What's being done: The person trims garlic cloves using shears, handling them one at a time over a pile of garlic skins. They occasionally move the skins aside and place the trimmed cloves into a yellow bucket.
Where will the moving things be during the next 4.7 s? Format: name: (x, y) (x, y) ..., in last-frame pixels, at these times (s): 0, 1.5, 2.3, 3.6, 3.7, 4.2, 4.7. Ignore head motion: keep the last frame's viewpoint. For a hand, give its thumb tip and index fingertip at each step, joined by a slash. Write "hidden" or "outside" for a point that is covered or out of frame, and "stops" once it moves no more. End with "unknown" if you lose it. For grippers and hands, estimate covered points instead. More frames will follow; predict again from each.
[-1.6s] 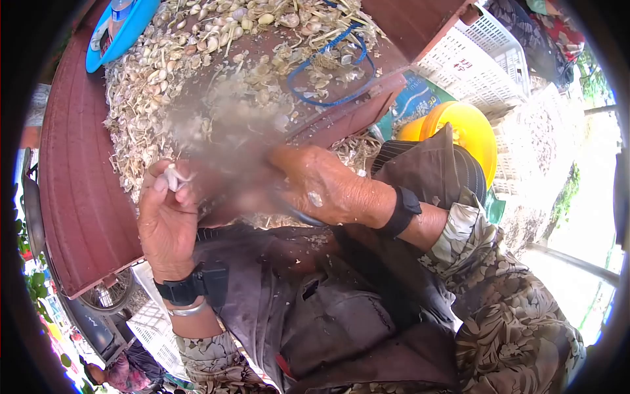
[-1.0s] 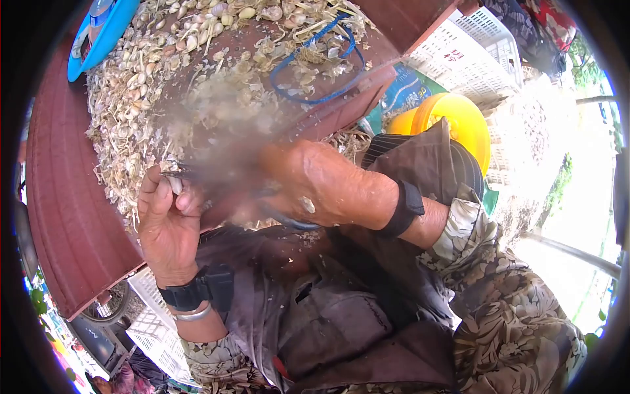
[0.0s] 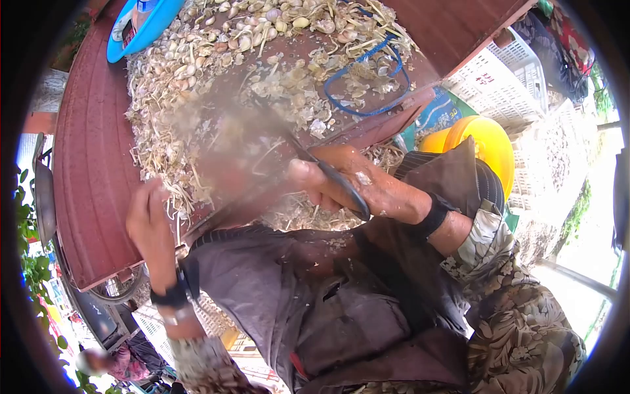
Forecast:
large black shears: (300, 150) (302, 163) (309, 154) (320, 147) (337, 151) (362, 221) (321, 270)
pale garlic clove: hidden hidden (174, 151) (277, 208) (284, 214) (295, 266) (258, 276)
left hand: (154, 194)/(157, 183) (196, 213)/(191, 199) (168, 154)/(165, 149) (266, 203)/(273, 186) (278, 208)/(282, 191) (288, 268)/(288, 250) (262, 286)/(255, 272)
right hand: (294, 172)/(330, 196) (312, 192)/(328, 191) (306, 178)/(325, 170) (306, 197)/(310, 200) (322, 195)/(315, 208) (331, 273)/(332, 264) (342, 275)/(350, 240)

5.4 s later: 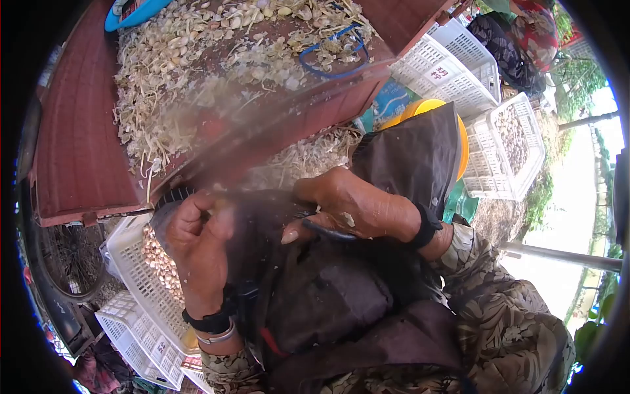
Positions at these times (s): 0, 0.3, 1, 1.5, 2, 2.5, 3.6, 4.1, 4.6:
large black shears: (283, 212) (430, 113) (389, 30) (375, 23) (431, 17) (423, 16) (381, 27) (376, 23) (374, 25)
blue plastic cord: (335, 51) (335, 51) (335, 51) (335, 51) (350, 43) (266, 54) (212, 65) (144, 7) (163, 22)
left hand: (218, 210)/(218, 199) (127, 278)/(123, 267) (253, 78)/(262, 63) (242, 57)/(256, 40) (323, 37)/(330, 24) (240, 40)/(243, 28) (207, 64)/(219, 35) unknown
right hand: (299, 237)/(310, 202) (438, 129)/(443, 108) (387, 54)/(386, 49) (358, 29)/(361, 46) (417, 14)/(417, 29) (415, 26)/(416, 28) (373, 34)/(375, 38) (367, 29)/(372, 36) (365, 33)/(373, 41)

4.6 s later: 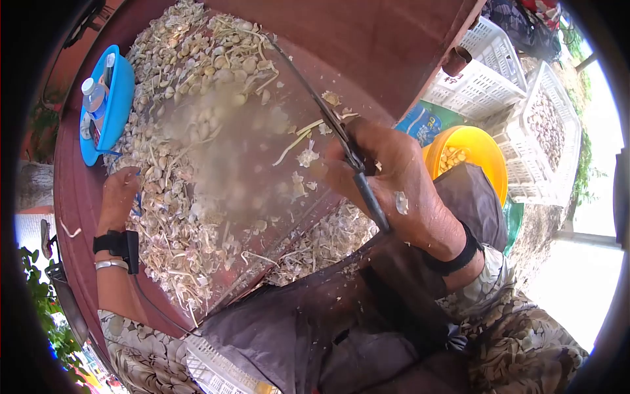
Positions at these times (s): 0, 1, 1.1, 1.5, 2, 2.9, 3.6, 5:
large black shears: (340, 133) (329, 144) (324, 145) (333, 137) (326, 137) (295, 237) (326, 161) (276, 265)
blue plastic cord: (123, 177) (136, 183) stops
plump garlic clove: hidden hidden hidden (245, 163) (228, 121) (209, 218) hidden (377, 276)
left hand: (133, 188)/(133, 171) (262, 206)/(272, 186) (292, 193)/(296, 173) (248, 162)/(251, 152) (218, 121)/(230, 109) (186, 225)/(199, 200) (178, 170)/(180, 163) (403, 203)/(404, 130)
right hand: (328, 166)/(347, 162) (342, 184)/(344, 154) (344, 191)/(343, 161) (350, 175)/(351, 156) (342, 176)/(348, 155) (303, 268)/(311, 237) (312, 192)/(326, 201) (293, 261)/(303, 244)

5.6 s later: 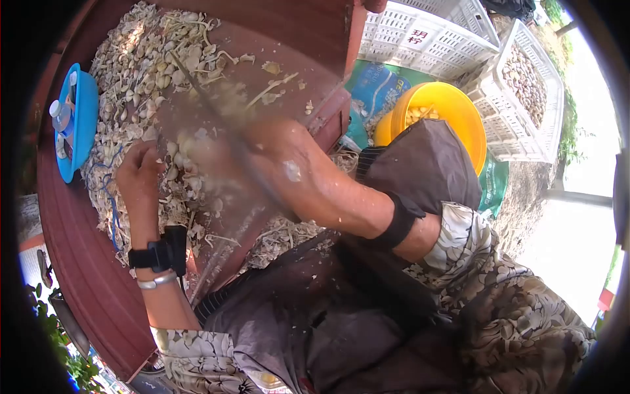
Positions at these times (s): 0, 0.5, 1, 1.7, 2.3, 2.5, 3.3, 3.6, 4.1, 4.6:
large black shears: (236, 143) (229, 151) (208, 226) (217, 210) (245, 106) (239, 121) (229, 127) (216, 169) (206, 213) (213, 245)
slender garlic clove: hidden (152, 154) (136, 210) (155, 204) hidden hidden hidden hidden hidden hidden
cream garlic clove: hidden hidden hidden hidden hidden hidden (159, 138) (146, 207) (169, 256) (168, 268)
cream garlic clove: hidden hidden hidden hidden hidden hidden hidden (139, 184) (155, 233) (159, 250)
left hand: (153, 151)/(155, 146) (143, 159)/(149, 138) (133, 221)/(125, 204) (159, 207)/(147, 202) (158, 143)/(161, 136) (176, 137)/(178, 130) (160, 139)/(162, 126) (130, 188)/(137, 167) (145, 242)/(150, 213) (148, 255)/(149, 220)
right hand: (236, 165)/(261, 164) (240, 185)/(259, 172) (231, 246)/(245, 211) (239, 231)/(251, 204) (246, 124)/(244, 163) (230, 149)/(249, 180) (225, 157)/(253, 180) (209, 203)/(243, 200) (218, 240)/(240, 218) (231, 254)/(240, 212)

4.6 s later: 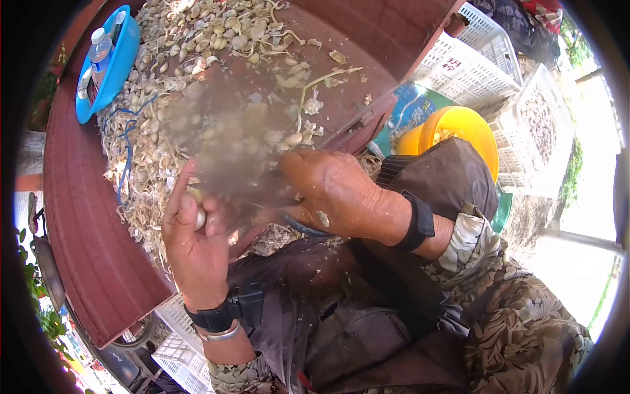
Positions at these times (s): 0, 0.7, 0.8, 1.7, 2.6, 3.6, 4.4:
large black shears: (258, 202) (285, 184) (279, 151) (313, 96) (257, 179) (305, 106) (319, 92)
left hand: (183, 195)/(189, 163) (185, 202)/(188, 176) (171, 199)/(183, 175) (228, 127)/(228, 114) (194, 151)/(191, 135) (160, 338)/(152, 326) (265, 124)/(269, 116)
right hand: (277, 215)/(295, 175) (278, 192)/(287, 184) (282, 162)/(287, 164) (300, 119)/(306, 140) (279, 196)/(297, 167) (299, 112)/(297, 166) (319, 120)/(337, 127)

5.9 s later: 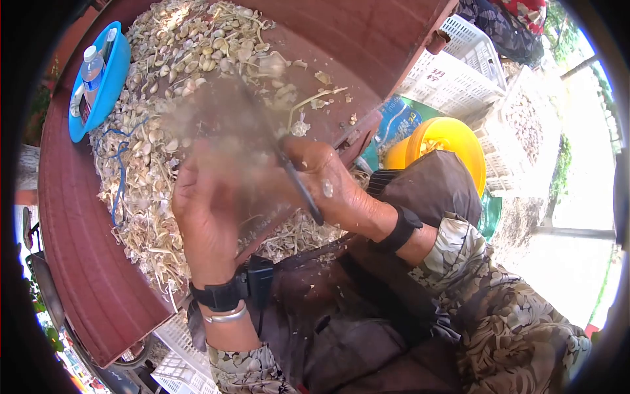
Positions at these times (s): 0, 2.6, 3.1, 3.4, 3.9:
large black shears: (271, 138) hidden (406, 70) (354, 99) (313, 116)

